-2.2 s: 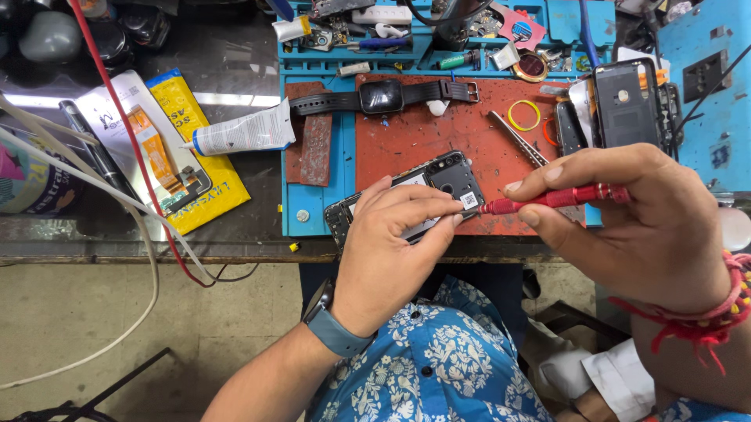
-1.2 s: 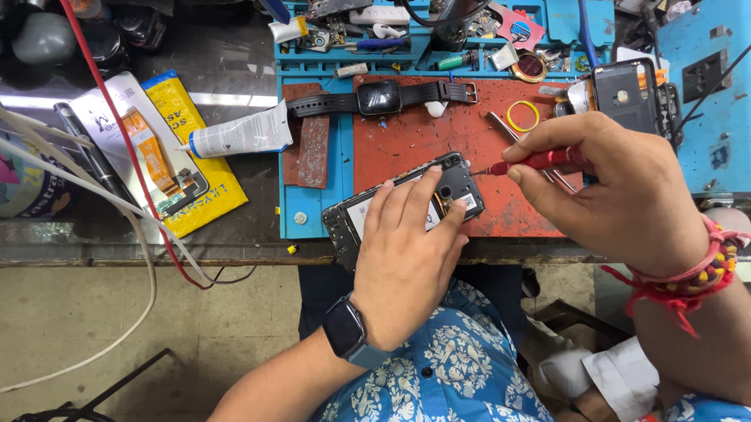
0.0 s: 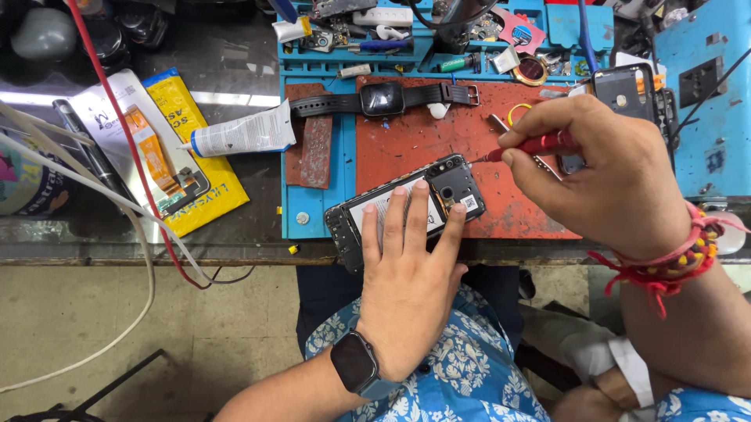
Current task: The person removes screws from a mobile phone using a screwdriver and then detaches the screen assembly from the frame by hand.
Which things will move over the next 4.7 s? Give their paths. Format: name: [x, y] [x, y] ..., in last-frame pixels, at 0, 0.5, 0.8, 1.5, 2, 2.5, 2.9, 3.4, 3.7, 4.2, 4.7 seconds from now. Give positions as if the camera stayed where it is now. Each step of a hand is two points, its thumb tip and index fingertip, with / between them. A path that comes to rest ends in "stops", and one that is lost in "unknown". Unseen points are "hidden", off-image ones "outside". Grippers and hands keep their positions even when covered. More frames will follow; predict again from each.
red precision screwdriver: [540, 144] [547, 179] [548, 173] [544, 182] [543, 184] [532, 186] [570, 169] [529, 243] [469, 305] [497, 270] [464, 309]
black smartphone body: [405, 210] [404, 207] [404, 208] [404, 208] [403, 210] [401, 208] [399, 210] [399, 215] [417, 230] [450, 260] [413, 314]
left hand: [460, 268]/[459, 205] [458, 275]/[464, 219] [457, 276]/[463, 220] [460, 278]/[463, 220] [459, 281]/[462, 221] [458, 280]/[461, 221] [346, 290]/[338, 273] [333, 267]/[333, 246] [363, 280]/[368, 263] [426, 333]/[431, 305] [391, 289]/[404, 278]
right hand: [509, 154]/[523, 126] [515, 190]/[528, 161] [518, 183]/[536, 156] [516, 199]/[524, 175] [514, 202]/[522, 177] [514, 209]/[506, 176] [560, 183]/[586, 118] [524, 268]/[511, 213] [451, 322]/[437, 300] [471, 277]/[456, 264] [435, 328]/[417, 310]

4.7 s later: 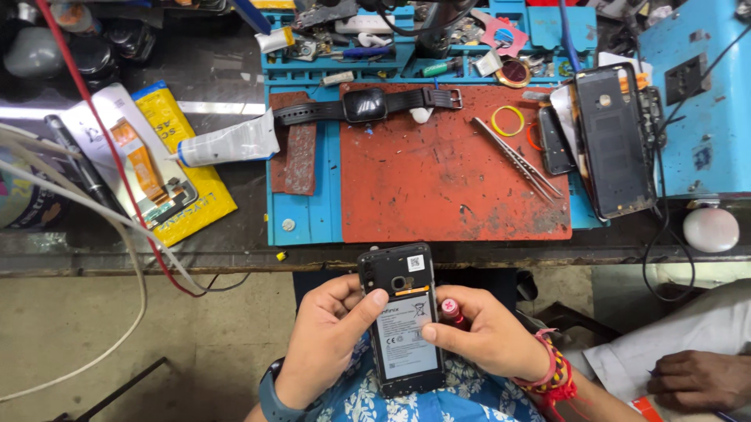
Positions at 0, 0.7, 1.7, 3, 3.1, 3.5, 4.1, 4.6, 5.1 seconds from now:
red precision screwdriver: [453, 312] [612, 219] hidden [622, 236] [600, 246] [521, 307] [530, 298] [539, 266] [540, 282]
black smartphone body: [402, 319] [410, 318] [415, 315] [422, 303] [423, 300] [419, 305] [431, 317] [444, 326] [451, 332]
phone back cover with orange portrait print: [615, 141] [615, 141] [650, 134] [573, 214] [550, 223] [429, 294] [425, 323] [442, 333] [451, 338]
left hand: [379, 295]/[393, 283] [384, 291]/[401, 277] [395, 323]/[408, 277] [391, 309]/[410, 264] [375, 300]/[407, 267] [367, 296]/[396, 258] [399, 325]/[420, 279] [415, 342]/[439, 297] [418, 345]/[449, 310]
right hand: [424, 332]/[407, 315] [565, 210]/[587, 194] [675, 172]/[661, 172] [611, 247]/[601, 233] [582, 259]/[576, 241] [495, 321]/[497, 303] [493, 307]/[489, 283] [502, 274]/[489, 252] [501, 291]/[487, 274]

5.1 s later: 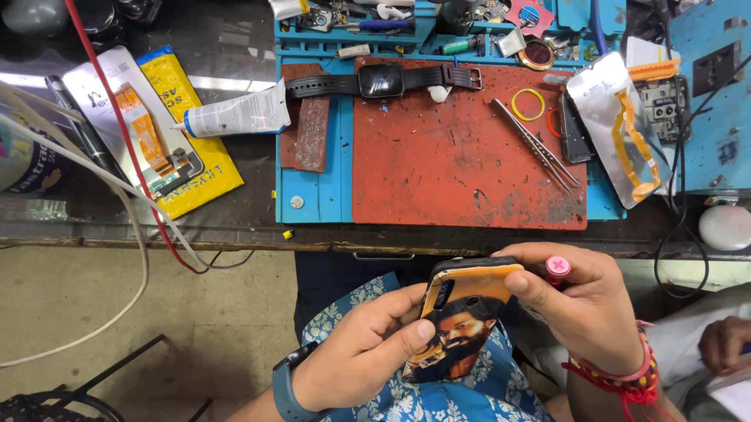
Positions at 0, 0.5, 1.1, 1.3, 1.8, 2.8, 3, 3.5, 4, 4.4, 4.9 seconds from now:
red precision screwdriver: [556, 271] [554, 287] [599, 353] [551, 293] [563, 283] [588, 325] [585, 323] [573, 333] [577, 328] [583, 303] [523, 303]
black smartphone body: [460, 316] [458, 316] [440, 305] [447, 317] [462, 321] [481, 323] [478, 324] [467, 322] [471, 328] [468, 329] [439, 324]
phone back cover with orange portrait print: [462, 322] [460, 323] [470, 347] [456, 325] [462, 330] [479, 339] [476, 339] [468, 336] [471, 340] [465, 342] [439, 329]
left hand: [428, 327]/[460, 294] [428, 308]/[453, 277] [369, 291]/[441, 268] [421, 325]/[464, 284] [445, 307]/[463, 271] [459, 328]/[465, 294] [458, 323]/[464, 292] [456, 328]/[460, 274] [453, 327]/[459, 281] [450, 323]/[474, 299] [410, 322]/[427, 275]
right hand: [515, 278]/[500, 260] [514, 289]/[507, 259] [539, 346]/[531, 307] [507, 277]/[504, 247] [511, 289]/[498, 265] [519, 320]/[517, 286] [516, 317]/[515, 283] [510, 310]/[507, 284] [514, 307]/[511, 275] [516, 311]/[508, 291] [476, 326]/[463, 313]

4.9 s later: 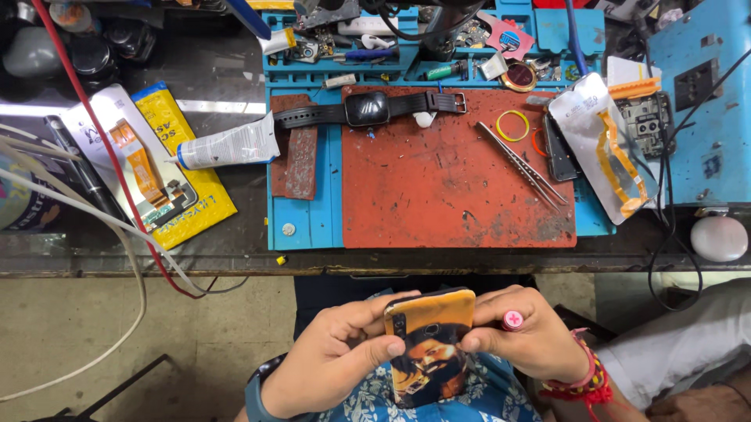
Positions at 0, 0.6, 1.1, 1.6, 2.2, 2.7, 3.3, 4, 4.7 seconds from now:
red precision screwdriver: [512, 320] [562, 306] [558, 256] [576, 247] [580, 250] [586, 244] [553, 266] outside [511, 312]
black smartphone body: [429, 345] [441, 280] [458, 232] [472, 229] [472, 228] [472, 226] [458, 237] [389, 301] [435, 360]
phone back cover with orange portrait print: [429, 349] [429, 287] hidden hidden hidden hidden hidden hidden hidden
black screen assembly with blue printed film: hidden hidden [458, 223] [470, 221] [473, 220] [472, 218] [456, 225] [389, 301] [435, 367]
left hand: [400, 344]/[417, 295] [373, 298]/[367, 258] [428, 254]/[424, 234] [450, 250]/[436, 219] [459, 241]/[462, 219] [459, 234]/[460, 220] [444, 251]/[402, 188] [370, 285]/[385, 237] [375, 320]/[467, 310]
right hand: [466, 346]/[454, 332] [500, 305]/[500, 277] [504, 249]/[511, 215] [525, 249]/[522, 214] [521, 247]/[522, 217] [519, 242]/[522, 222] [506, 248]/[517, 223] [411, 401]/[409, 377] [479, 308]/[471, 286]

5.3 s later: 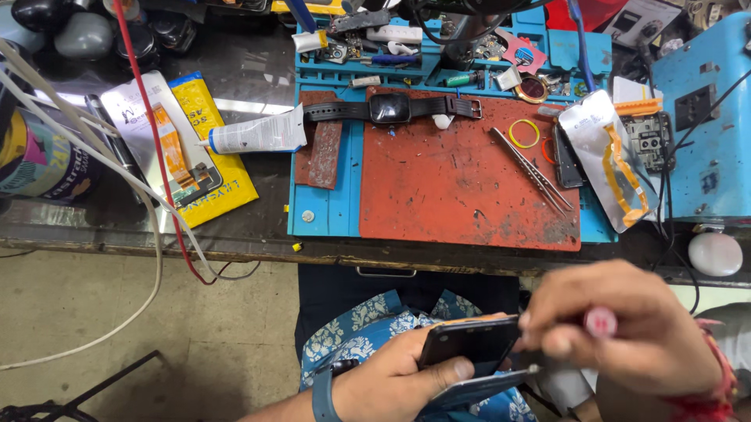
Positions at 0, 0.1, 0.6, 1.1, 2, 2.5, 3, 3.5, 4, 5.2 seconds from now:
red precision screwdriver: [600, 322] [592, 290] [528, 334] [505, 343] [573, 335] [533, 352] [514, 359] [503, 348] [491, 353] [494, 337]
black smartphone body: [469, 354] [476, 357] [473, 358] [464, 365] [472, 343] [464, 337] [458, 327] [449, 313] [430, 298] [439, 300]
black screen assembly with blue printed film: [481, 388] [488, 392] [506, 392] [499, 394] [477, 375] [468, 374] [463, 369] [443, 353] [411, 328] [427, 337]
left hand: [475, 370]/[509, 323] [475, 374]/[509, 331] [487, 378]/[506, 356] [478, 367]/[477, 360] [451, 350]/[463, 334] [444, 343]/[455, 328] [434, 333]/[437, 297] [390, 336]/[441, 329] [373, 292]/[406, 284] [393, 307]/[415, 307]
right hand: [552, 346]/[540, 329] [534, 320]/[528, 303] [483, 357]/[465, 325] [467, 368]/[464, 345] [514, 347]/[508, 313] [498, 357]/[508, 346] [491, 365]/[495, 355] [483, 349]/[506, 344] [459, 355]/[496, 353] [467, 323]/[508, 330]

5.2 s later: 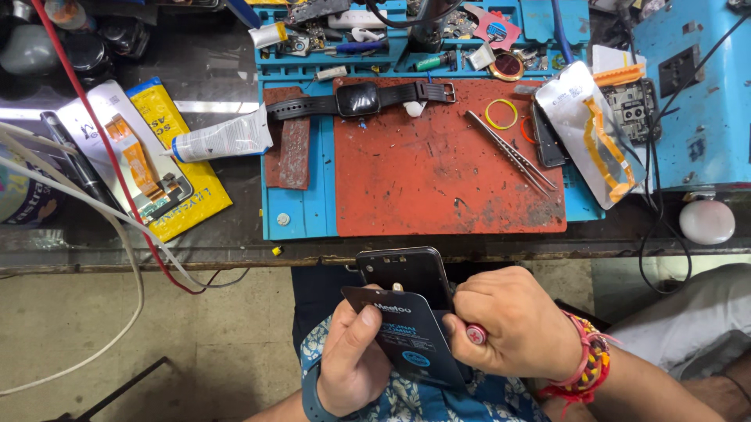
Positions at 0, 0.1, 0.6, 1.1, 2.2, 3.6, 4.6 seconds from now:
red precision screwdriver: [475, 334] [478, 339] [486, 336] [489, 333] [489, 307] [511, 278] [523, 228]
black smartphone body: [417, 299] [419, 299] [397, 269] [393, 265] [394, 263] [425, 242] [444, 222]
black screen assembly with blue printed film: [406, 339] [408, 340] [373, 302] [376, 300] [380, 295] [418, 247] [442, 214]
left hand: [369, 311]/[394, 308] [371, 311]/[397, 308] [317, 268]/[364, 244] [318, 270]/[357, 242] [325, 269]/[361, 238] [411, 241]/[372, 163] [404, 254]/[361, 171]
right hand: [447, 321]/[488, 325] [449, 324]/[490, 326] [454, 337]/[484, 331] [455, 329]/[493, 328] [448, 318]/[465, 308] [470, 284]/[458, 231] [493, 279]/[475, 207]

